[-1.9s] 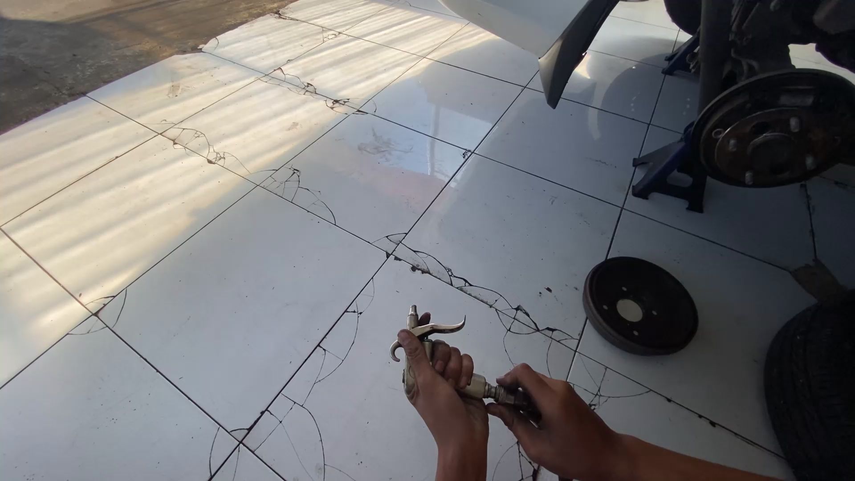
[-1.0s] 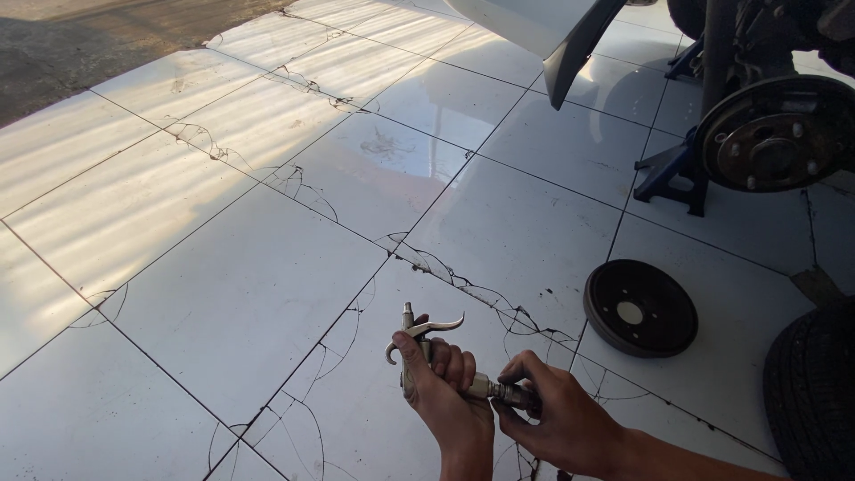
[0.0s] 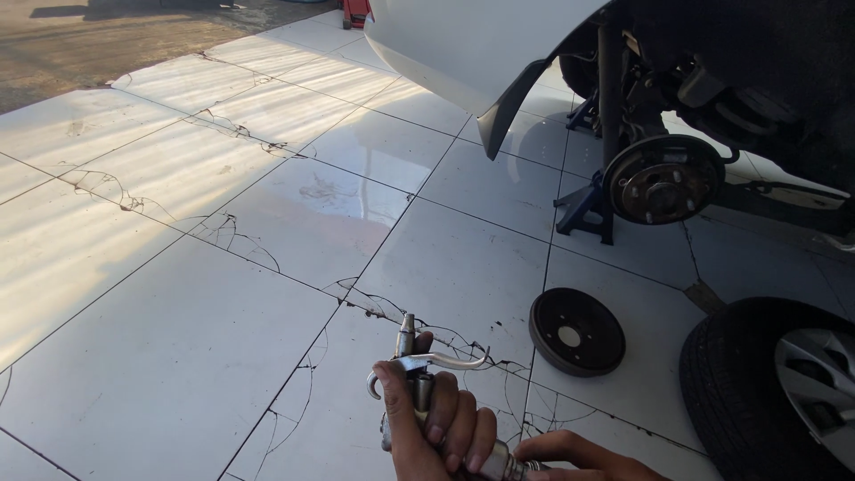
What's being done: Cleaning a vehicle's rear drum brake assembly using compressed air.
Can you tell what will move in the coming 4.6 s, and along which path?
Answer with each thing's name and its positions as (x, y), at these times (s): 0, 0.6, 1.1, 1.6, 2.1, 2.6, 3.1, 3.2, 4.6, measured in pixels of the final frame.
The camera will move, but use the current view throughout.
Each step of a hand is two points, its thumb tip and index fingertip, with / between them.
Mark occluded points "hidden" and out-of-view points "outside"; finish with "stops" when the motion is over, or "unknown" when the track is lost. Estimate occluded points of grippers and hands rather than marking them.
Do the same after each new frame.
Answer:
metal air blow gun: (415, 391) (434, 400) (451, 406) (441, 414) (449, 415) (454, 431) (460, 434) (462, 436) (479, 403)
orange air hose with metal coupler: (526, 470) (547, 479) outside outside outside outside outside outside (560, 480)
left hand: (361, 367)/(421, 338) (392, 368)/(456, 349) (413, 386)/(471, 352) (401, 394)/(462, 350) (414, 402)/(464, 357) (392, 410)/(470, 369) (388, 409)/(490, 370) (393, 407)/(499, 374) (424, 376)/(507, 356)
right hand: outside/(531, 462) outside outside outside/(567, 449) outside/(546, 459) outside/(561, 466) outside outside/(568, 480) outside/(539, 466)

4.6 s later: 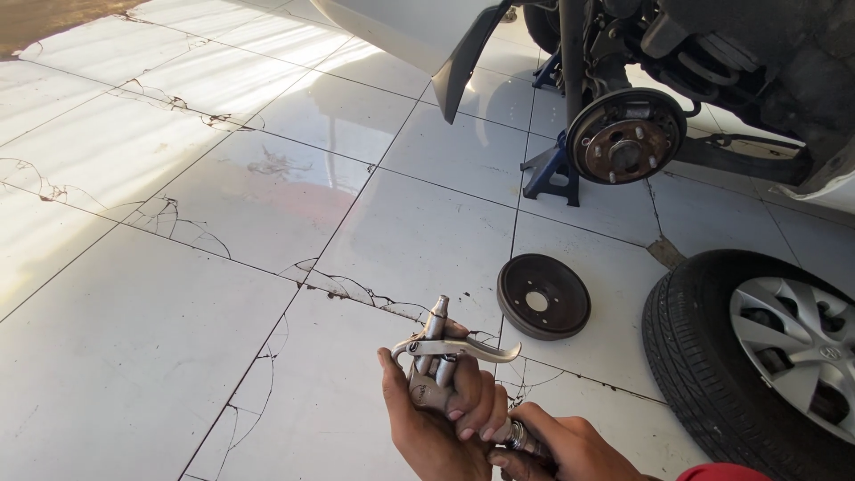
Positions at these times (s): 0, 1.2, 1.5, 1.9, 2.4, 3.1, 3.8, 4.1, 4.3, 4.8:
metal air blow gun: (434, 374) (424, 353) (455, 340) (403, 350) (366, 363) (385, 358) (375, 355) stops
orange air hose with metal coupler: (522, 438) (509, 407) (499, 385) (465, 377) (456, 392) (459, 414) (447, 410) (448, 407) (451, 401) (463, 385)
left hand: (377, 351)/(462, 325) (362, 341)/(440, 313) (413, 331)/(455, 323) (367, 335)/(406, 337) (311, 360)/(371, 318) (333, 345)/(400, 316) (335, 341)/(397, 316) (333, 342)/(399, 317) (334, 341)/(401, 317) (333, 344)/(393, 313)
right hand: (500, 455)/(503, 427) (485, 435)/(489, 417) (480, 394)/(481, 307) (453, 400)/(459, 366) (449, 409)/(441, 382) (460, 386)/(470, 421) (446, 392)/(453, 428) (447, 391)/(460, 424) (447, 396)/(450, 424) (447, 405)/(448, 388)

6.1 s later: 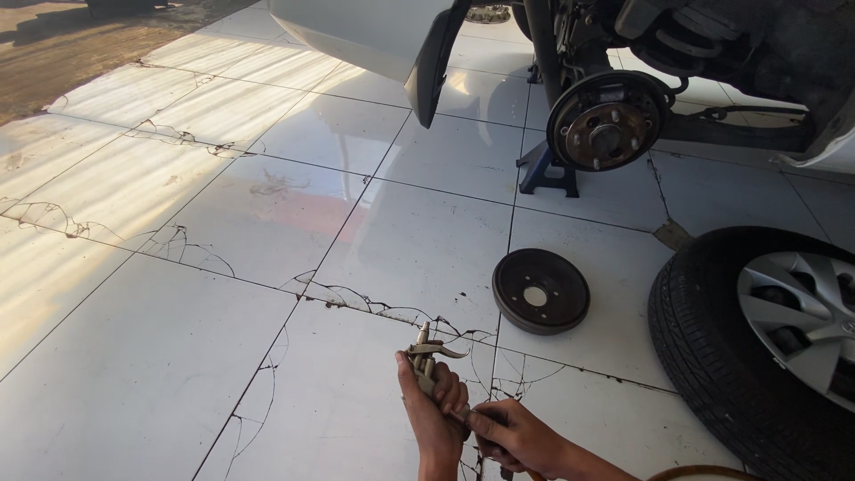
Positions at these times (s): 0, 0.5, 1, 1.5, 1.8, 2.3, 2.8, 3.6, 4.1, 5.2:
metal air blow gun: (425, 367) (479, 320) (461, 329) (380, 401) (383, 402) (356, 399) (363, 395) (366, 391) (372, 386) (376, 387)
orange air hose with metal coupler: (478, 426) (513, 396) (501, 402) (437, 431) (434, 432) (438, 443) (438, 423) (435, 427) (441, 430) (440, 419)
left hand: (395, 359)/(440, 357) (489, 302)/(516, 306) (473, 311)/(499, 319) (345, 384)/(374, 362) (349, 379)/(379, 364) (320, 381)/(350, 362) (322, 378)/(357, 359) (313, 387)/(371, 344) (328, 379)/(379, 330) (337, 384)/(381, 340)
right hand: (472, 415)/(482, 440) (496, 419)/(503, 418) (486, 423)/(488, 421) (421, 440)/(427, 433) (422, 440)/(432, 440) (426, 451)/(431, 438) (426, 438)/(433, 425) (432, 445)/(432, 419) (435, 451)/(430, 421) (426, 435)/(435, 434)

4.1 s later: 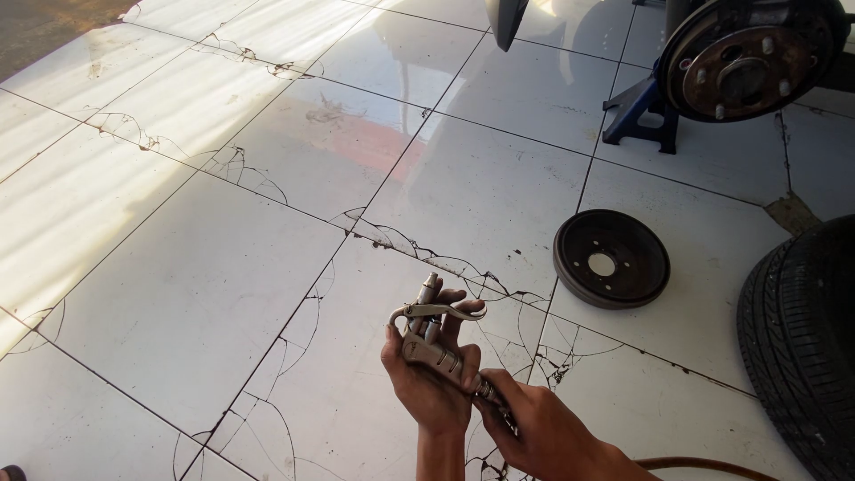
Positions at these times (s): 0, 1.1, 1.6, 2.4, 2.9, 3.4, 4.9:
metal air blow gun: (426, 343) (429, 343) (444, 341) (443, 337) (415, 325) (392, 337) (395, 334)
orange air hose with metal coupler: (492, 395) (492, 385) (499, 382) (492, 381) (478, 373) (466, 363) (466, 360)
left hand: (382, 330)/(437, 286) (389, 335)/(438, 296) (405, 324)/(445, 291) (408, 320)/(453, 296) (370, 307)/(409, 300) (353, 348)/(372, 333) (363, 327)/(389, 321)
right hand: (483, 415)/(481, 385) (476, 399)/(484, 399) (478, 390)/(495, 400) (474, 384)/(486, 390) (475, 384)/(479, 387) (469, 371)/(474, 378) (470, 368)/(475, 375)

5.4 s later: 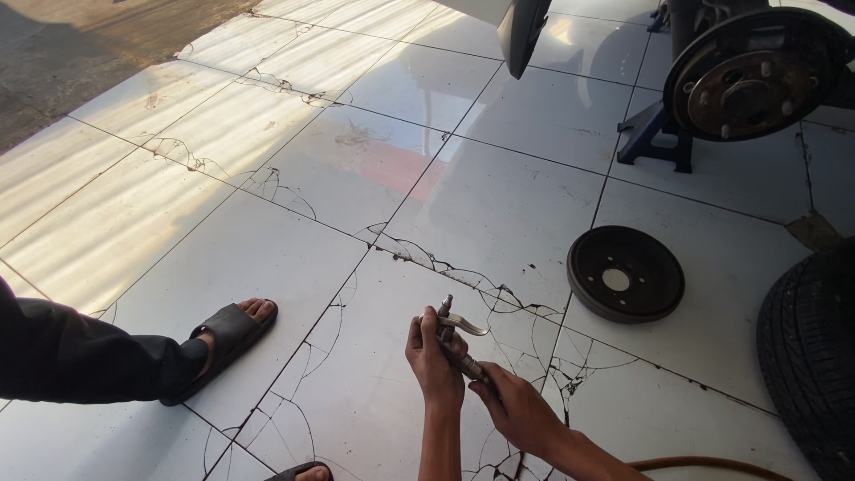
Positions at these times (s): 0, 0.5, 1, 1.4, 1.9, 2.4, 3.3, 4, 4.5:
metal air blow gun: (449, 338) (465, 332) (450, 327) (446, 324) (456, 322) (460, 319) (580, 302) (627, 223) (639, 209)
orange air hose with metal coupler: (481, 378) (502, 387) (508, 388) (508, 389) (509, 388) (513, 393) (572, 396) (641, 324) (647, 316)
left hand: (426, 309)/(436, 323) (442, 304)/(453, 322) (430, 301)/(444, 312) (424, 303)/(436, 314) (436, 298)/(444, 312) (464, 298)/(486, 287) (600, 327)/(601, 291) (652, 239)/(661, 241) (655, 226)/(668, 210)
right hand: (474, 387)/(477, 379) (495, 408)/(492, 375) (518, 404)/(511, 389) (513, 401)/(506, 393) (515, 402)/(509, 389) (521, 404)/(516, 414) (592, 396)/(573, 398) (656, 329)/(650, 356) (656, 327)/(634, 333)

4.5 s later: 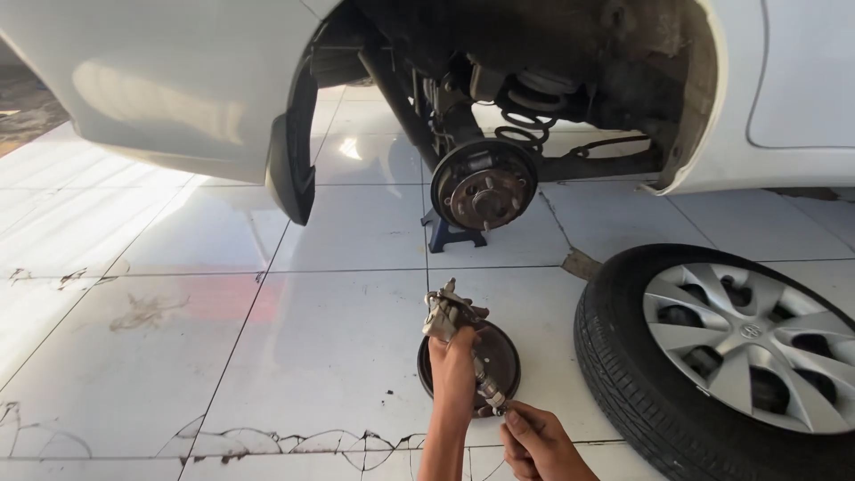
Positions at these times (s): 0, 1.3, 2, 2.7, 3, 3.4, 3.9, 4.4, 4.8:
metal air blow gun: (448, 318) (445, 244) (435, 220) (437, 226) (435, 225) (438, 219) (446, 227) (430, 237) (433, 237)
orange air hose with metal coupler: (498, 405) (484, 320) (471, 290) (468, 301) (470, 298) (481, 282) (478, 305) (465, 313) (463, 313)
left hand: (465, 331)/(471, 310) (462, 256)/(464, 253) (451, 229)/(449, 224) (451, 233)/(444, 228) (450, 234)/(446, 232) (457, 227)/(456, 228) (461, 240)/(459, 229) (444, 248)/(442, 240) (448, 247)/(446, 243)
right hand: (508, 414)/(495, 427) (491, 315)/(495, 335) (479, 284)/(486, 301) (475, 294)/(475, 309) (476, 292)/(482, 309) (489, 282)/(487, 296) (485, 300)/(482, 311) (471, 308)/(455, 310) (472, 306)/(461, 311)

